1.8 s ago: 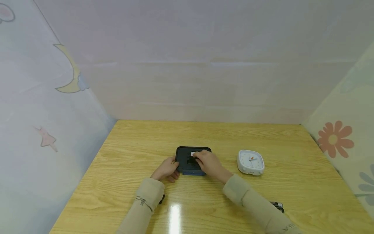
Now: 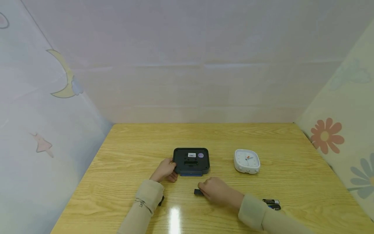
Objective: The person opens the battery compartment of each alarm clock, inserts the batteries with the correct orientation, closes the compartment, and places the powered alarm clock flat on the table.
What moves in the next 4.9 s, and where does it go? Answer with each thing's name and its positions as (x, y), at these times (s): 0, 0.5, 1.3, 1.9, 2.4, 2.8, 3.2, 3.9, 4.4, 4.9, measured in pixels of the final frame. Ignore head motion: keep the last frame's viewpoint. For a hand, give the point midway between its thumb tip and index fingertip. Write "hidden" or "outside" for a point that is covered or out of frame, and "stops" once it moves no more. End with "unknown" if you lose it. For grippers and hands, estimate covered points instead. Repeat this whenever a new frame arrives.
right hand: (205, 192) (205, 194) (213, 193) (236, 194) (254, 193) (262, 198) (264, 202) (265, 204) (264, 201) (259, 194)

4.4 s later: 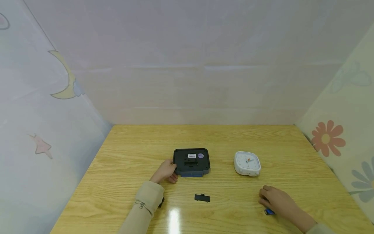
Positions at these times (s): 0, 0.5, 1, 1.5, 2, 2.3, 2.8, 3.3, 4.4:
black and silver battery: hidden hidden hidden (234, 179) (229, 173) (225, 172) (223, 170) (218, 168) (210, 166)
right hand: (265, 203) (260, 197) (245, 187) (233, 173) (228, 167) (225, 166) (222, 166) (217, 166) (212, 163)

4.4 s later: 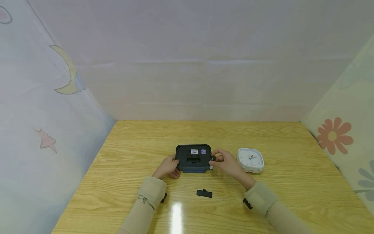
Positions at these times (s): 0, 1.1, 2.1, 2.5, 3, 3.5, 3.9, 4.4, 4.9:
black and silver battery: (212, 162) (206, 161) (202, 159) (200, 159) (199, 160) (197, 159) (195, 160) stops
right hand: (214, 160) (210, 161) (205, 161) (205, 161) (204, 162) (204, 161) (202, 161) stops

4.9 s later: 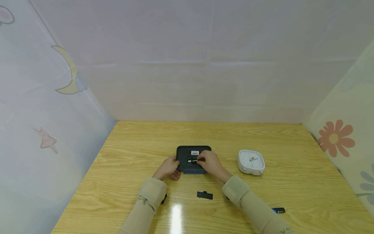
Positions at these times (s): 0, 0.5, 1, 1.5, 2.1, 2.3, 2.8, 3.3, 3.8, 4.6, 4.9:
right hand: (200, 162) (202, 162) (202, 162) (202, 162) (205, 165) (206, 169) (207, 175) (209, 184) (210, 191) stops

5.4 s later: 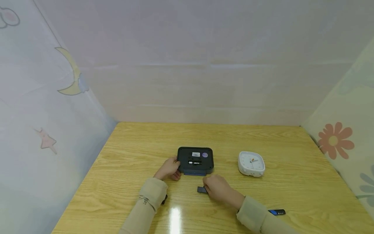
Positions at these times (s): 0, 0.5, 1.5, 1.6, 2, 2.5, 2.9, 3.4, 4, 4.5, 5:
black battery cover: (203, 190) (202, 187) (201, 183) (201, 182) (200, 179) (199, 174) (198, 170) (195, 165) (193, 162) stops
right hand: (210, 188) (207, 187) (204, 185) (204, 184) (203, 181) (201, 175) (200, 171) (198, 166) (197, 164) stops

